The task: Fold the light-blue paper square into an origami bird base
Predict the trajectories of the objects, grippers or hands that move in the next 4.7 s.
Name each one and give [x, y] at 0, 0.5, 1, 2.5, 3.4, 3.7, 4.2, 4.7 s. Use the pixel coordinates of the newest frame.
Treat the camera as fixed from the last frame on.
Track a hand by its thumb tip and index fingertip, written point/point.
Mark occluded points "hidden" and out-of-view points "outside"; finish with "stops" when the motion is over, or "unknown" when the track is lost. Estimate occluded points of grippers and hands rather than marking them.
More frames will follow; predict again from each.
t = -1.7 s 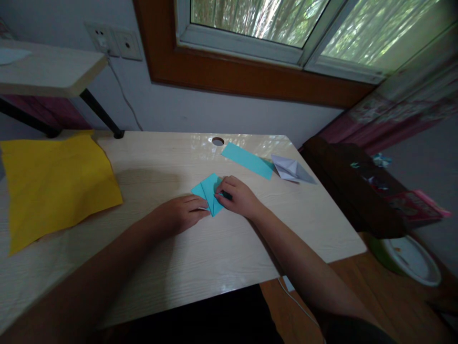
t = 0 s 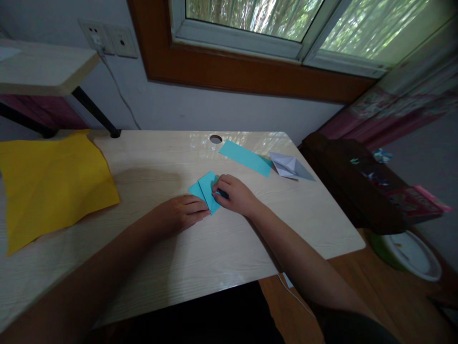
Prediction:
right hand: [215, 195]/[212, 194] [214, 195]/[212, 194] [211, 197]/[211, 188] [208, 191]/[211, 181] [212, 187]/[212, 178] [214, 186]/[215, 182] [214, 187]/[210, 184] [212, 187]/[208, 182]

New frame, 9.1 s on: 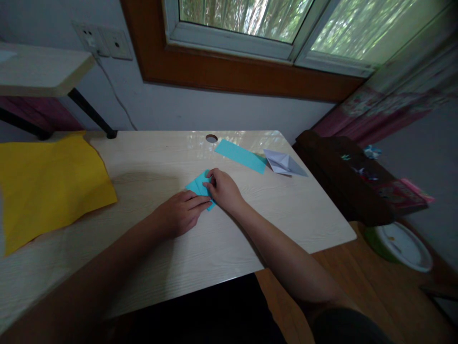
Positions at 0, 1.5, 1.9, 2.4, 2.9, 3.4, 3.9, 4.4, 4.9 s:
left hand: [198, 214]/[213, 205] [197, 209]/[207, 203] [195, 199]/[202, 191] [193, 197]/[199, 183] [201, 212]/[213, 205] [201, 212]/[211, 204] [200, 209]/[209, 199] [192, 197]/[194, 189] [190, 193]/[193, 186]
right hand: [207, 184]/[207, 178] [207, 186]/[205, 187] [206, 187]/[205, 186] [205, 187]/[206, 186] [206, 187]/[207, 188] [217, 181]/[214, 179] [217, 181]/[213, 176] [211, 185]/[209, 179] [208, 187]/[206, 180]

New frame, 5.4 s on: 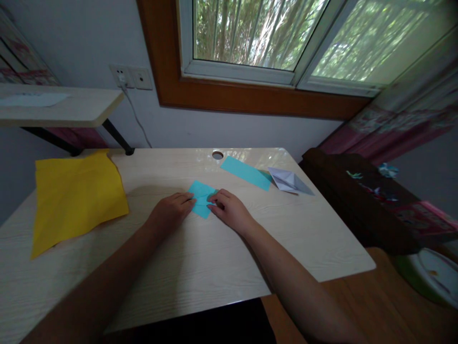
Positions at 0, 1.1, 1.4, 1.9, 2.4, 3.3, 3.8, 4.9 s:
light-blue folded paper square: [201, 199] [202, 196] [204, 195] [203, 197] [203, 197] [202, 199] [204, 207] [204, 210]
left hand: [192, 206]/[195, 203] [194, 207]/[199, 204] [196, 213]/[202, 201] [190, 216]/[196, 208] [188, 214]/[194, 208] [192, 208]/[194, 206] [197, 211]/[199, 207] [196, 211]/[196, 211]
right hand: [211, 206]/[209, 203] [212, 205]/[210, 194] [214, 204]/[207, 196] [214, 203]/[208, 196] [213, 204]/[208, 196] [207, 206]/[204, 200] [205, 207]/[205, 206] [203, 211]/[202, 209]

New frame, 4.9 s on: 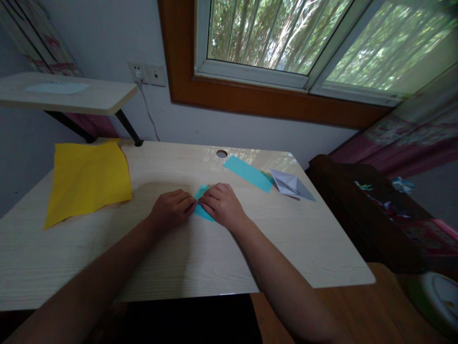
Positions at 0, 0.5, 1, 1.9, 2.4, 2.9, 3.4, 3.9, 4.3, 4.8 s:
left hand: [194, 204]/[195, 204] [194, 205]/[195, 205] [191, 202]/[192, 203] [189, 202]/[191, 202] [186, 200]/[188, 201] [180, 192]/[180, 194] [193, 201]/[192, 198] [192, 202]/[188, 199] [192, 202]/[189, 202] [195, 205]/[196, 206]
right hand: [201, 204]/[200, 202] [200, 205]/[201, 205] [210, 202]/[209, 202] [212, 199]/[210, 199] [217, 196]/[215, 195] [217, 196]/[216, 197] [205, 210]/[204, 208] [205, 210]/[202, 208] [207, 203]/[204, 201] [201, 206]/[201, 204]

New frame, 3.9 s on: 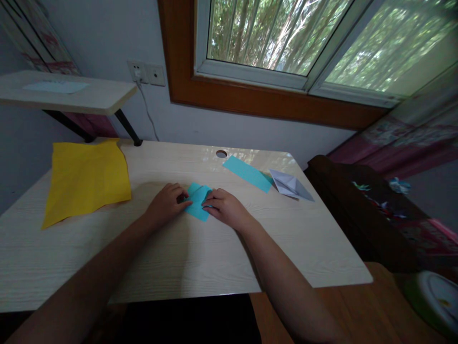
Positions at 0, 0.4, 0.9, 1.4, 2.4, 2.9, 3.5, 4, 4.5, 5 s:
left hand: [191, 202]/[187, 199] [191, 202]/[189, 202] [194, 205]/[195, 206] [191, 201]/[192, 203] [193, 204]/[195, 204] [187, 197]/[188, 199] [186, 195]/[186, 183] [187, 196]/[190, 192] [186, 193]/[188, 191] [185, 191]/[187, 190]
right hand: [204, 210]/[202, 208] [206, 203]/[203, 201] [201, 206]/[200, 204] [214, 200]/[212, 199] [204, 205]/[202, 204] [214, 197]/[211, 197] [216, 194]/[213, 195] [211, 194]/[210, 184] [212, 193]/[215, 184] [208, 196]/[211, 185]

